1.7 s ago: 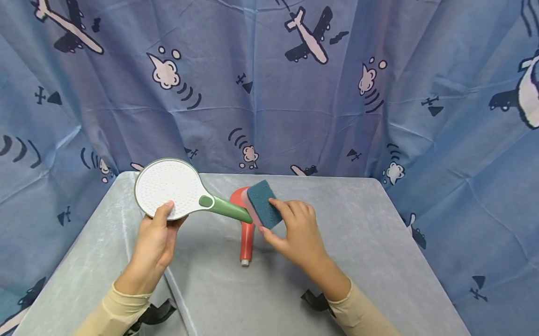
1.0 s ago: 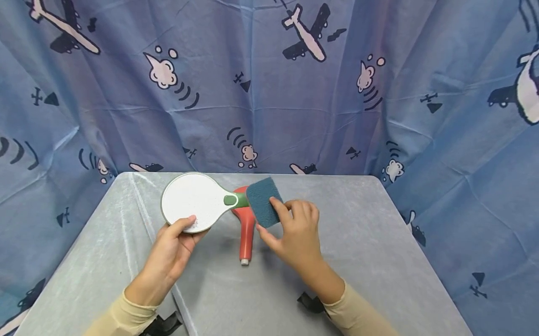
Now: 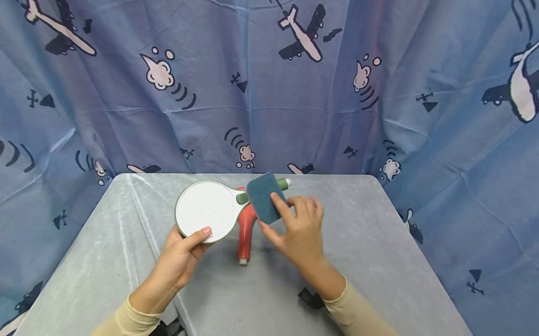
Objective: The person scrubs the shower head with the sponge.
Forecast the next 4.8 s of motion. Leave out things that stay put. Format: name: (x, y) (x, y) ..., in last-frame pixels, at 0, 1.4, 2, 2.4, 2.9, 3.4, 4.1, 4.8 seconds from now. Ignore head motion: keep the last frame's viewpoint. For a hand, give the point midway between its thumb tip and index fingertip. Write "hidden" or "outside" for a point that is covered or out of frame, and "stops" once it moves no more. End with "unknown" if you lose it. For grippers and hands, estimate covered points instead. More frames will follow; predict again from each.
green shower head: (219, 207) (215, 202) (211, 206) (214, 211) (196, 199) (190, 195) (203, 198) (216, 199)
pink and blue sponge: (267, 197) (280, 193) (275, 198) (257, 205) (275, 190) (281, 188) (288, 184) (258, 200)
left hand: (215, 218) (209, 214) (204, 215) (207, 217) (184, 209) (179, 201) (178, 193) (203, 207)
right hand: (275, 210) (286, 203) (280, 206) (270, 212) (287, 197) (298, 193) (303, 191) (274, 209)

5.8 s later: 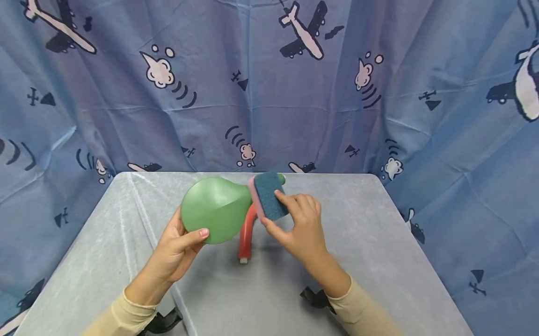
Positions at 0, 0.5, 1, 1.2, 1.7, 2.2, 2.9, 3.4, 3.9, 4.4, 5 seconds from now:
green shower head: (222, 206) (222, 207) (221, 203) (221, 203) (219, 201) (220, 206) (199, 195) (204, 190) (206, 193) (202, 200) (211, 206)
pink and blue sponge: (269, 195) (278, 190) (284, 188) (269, 197) (271, 196) (274, 200) (287, 185) (294, 182) (293, 181) (288, 180) (263, 197)
left hand: (214, 211) (214, 212) (211, 210) (209, 210) (204, 209) (206, 209) (175, 202) (177, 187) (170, 185) (181, 193) (194, 204)
right hand: (277, 207) (285, 200) (291, 196) (281, 204) (283, 204) (285, 203) (304, 189) (311, 186) (310, 187) (301, 189) (276, 208)

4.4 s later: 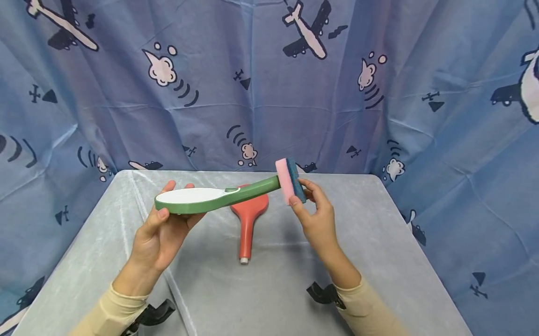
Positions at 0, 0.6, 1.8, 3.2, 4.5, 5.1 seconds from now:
green shower head: (204, 199) (216, 204) (215, 207) (189, 208) (194, 210) (194, 212)
pink and blue sponge: (290, 180) (265, 197) (255, 210) (268, 195) (273, 192) (275, 192)
left hand: (182, 192) (195, 203) (212, 205) (189, 195) (197, 197) (191, 202)
right hand: (303, 189) (278, 208) (268, 218) (283, 203) (288, 200) (290, 200)

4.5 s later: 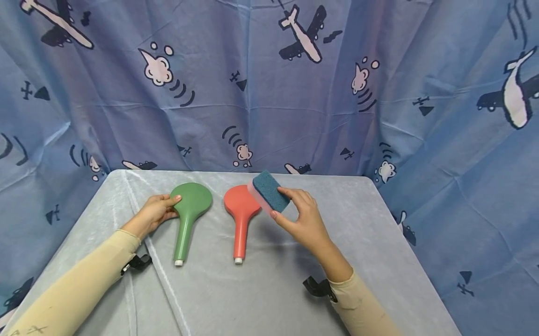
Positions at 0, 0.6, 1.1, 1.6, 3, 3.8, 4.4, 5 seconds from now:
red shower head: (243, 211) (243, 211) (243, 211) (243, 211) (240, 211) (231, 196) (229, 191) (227, 189)
pink and blue sponge: (269, 192) (270, 192) (273, 190) (272, 190) (274, 189) (275, 190) (256, 203) (254, 207)
left hand: (192, 197) (185, 203) (198, 200) (235, 214) (241, 224) (227, 216) (222, 217) (219, 217)
right hand: (284, 201) (285, 200) (287, 199) (286, 199) (287, 199) (290, 197) (276, 212) (275, 214)

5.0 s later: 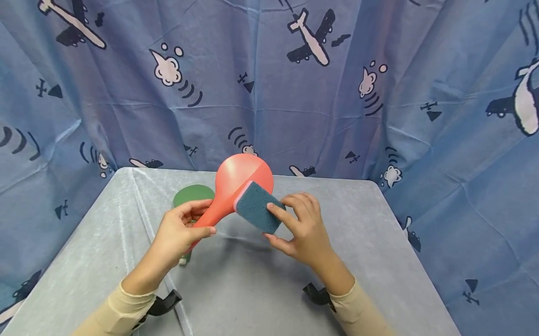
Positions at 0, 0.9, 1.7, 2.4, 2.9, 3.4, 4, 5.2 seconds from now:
red shower head: (234, 189) (239, 190) (248, 206) (249, 210) (249, 213) (252, 213) (249, 199) (254, 187)
pink and blue sponge: (259, 207) (256, 210) (278, 193) (271, 196) (269, 197) (275, 193) (292, 182) (252, 211)
left hand: (224, 217) (229, 222) (236, 229) (238, 230) (239, 232) (240, 233) (231, 222) (235, 223)
right hand: (280, 215) (277, 217) (288, 207) (286, 209) (285, 209) (289, 205) (302, 196) (272, 222)

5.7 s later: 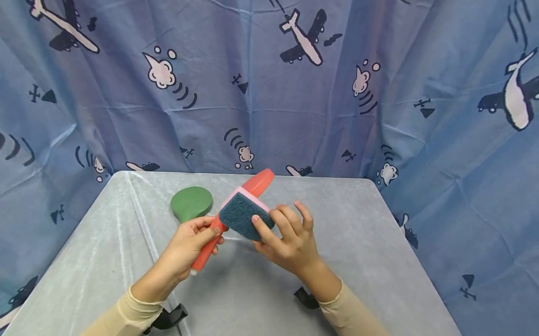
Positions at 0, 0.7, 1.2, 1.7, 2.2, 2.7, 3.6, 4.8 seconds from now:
red shower head: (251, 188) (240, 200) (242, 197) (241, 191) (240, 193) (239, 196) (237, 201) (234, 211)
pink and blue sponge: (261, 201) (283, 185) (287, 186) (293, 184) (288, 185) (283, 190) (281, 187) (259, 203)
left hand: (232, 226) (230, 227) (227, 224) (228, 222) (225, 215) (221, 214) (221, 210) (226, 216)

